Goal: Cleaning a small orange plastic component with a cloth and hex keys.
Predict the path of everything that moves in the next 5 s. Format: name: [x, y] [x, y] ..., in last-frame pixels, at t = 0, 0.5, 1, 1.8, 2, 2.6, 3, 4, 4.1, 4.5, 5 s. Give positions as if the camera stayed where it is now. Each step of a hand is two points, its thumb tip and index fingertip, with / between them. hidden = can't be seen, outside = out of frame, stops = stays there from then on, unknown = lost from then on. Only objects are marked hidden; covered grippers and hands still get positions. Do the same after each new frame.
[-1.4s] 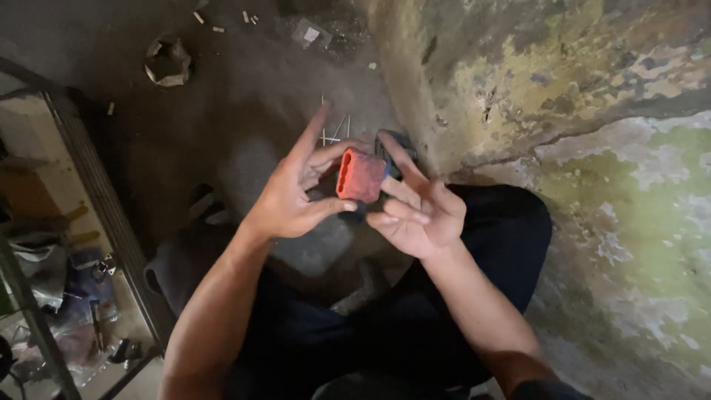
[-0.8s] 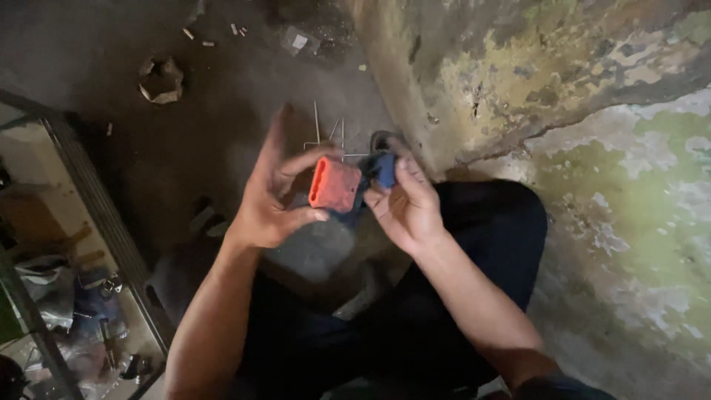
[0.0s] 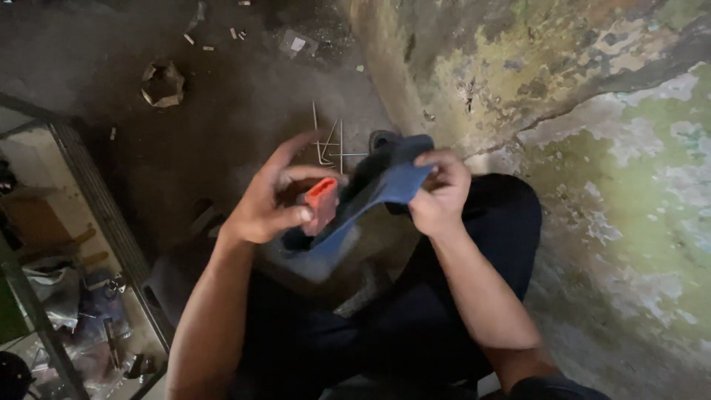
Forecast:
orange plastic hex key holder: [320, 204] [366, 217] [346, 220] [344, 258] [341, 259] [343, 262] [336, 166] [356, 183] [358, 185] [367, 192] [351, 184]
blue cloth: [372, 198] [394, 154] [361, 161] [362, 182] [350, 168] [354, 185] [361, 200] [363, 193] [368, 196] [369, 212] [373, 192]
left hand: [312, 212]/[313, 132] [362, 238]/[374, 178] [343, 226]/[365, 180] [347, 269]/[366, 229] [343, 268]/[367, 227] [337, 273]/[367, 231] [346, 185]/[340, 163] [292, 143]/[317, 150] [294, 149]/[307, 149] [367, 211]/[360, 194] [360, 197]/[348, 178]
right hand: [394, 183]/[407, 171] [389, 162]/[411, 154] [365, 179]/[378, 181] [338, 203]/[333, 191] [346, 213]/[342, 201] [311, 185]/[316, 170] [320, 177]/[328, 158] [388, 134]/[357, 149] [387, 132]/[366, 159] [372, 154]/[355, 165] [371, 141]/[363, 160]

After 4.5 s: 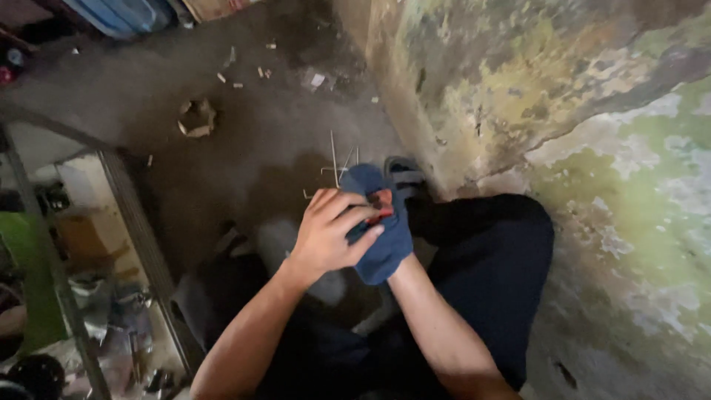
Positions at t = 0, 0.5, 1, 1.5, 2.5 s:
orange plastic hex key holder: [375, 207] [361, 200] [348, 194] [355, 200] [360, 206]
blue cloth: [379, 228] [382, 208] [368, 206] [371, 219] [402, 219]
left hand: [376, 224]/[369, 208] [369, 212]/[359, 194] [348, 206]/[352, 190] [351, 207]/[356, 173] [361, 228]/[360, 197]
right hand: [381, 173]/[365, 183] [380, 160]/[372, 178] [335, 199]/[342, 181] [340, 196]/[354, 177] [362, 211]/[361, 194]

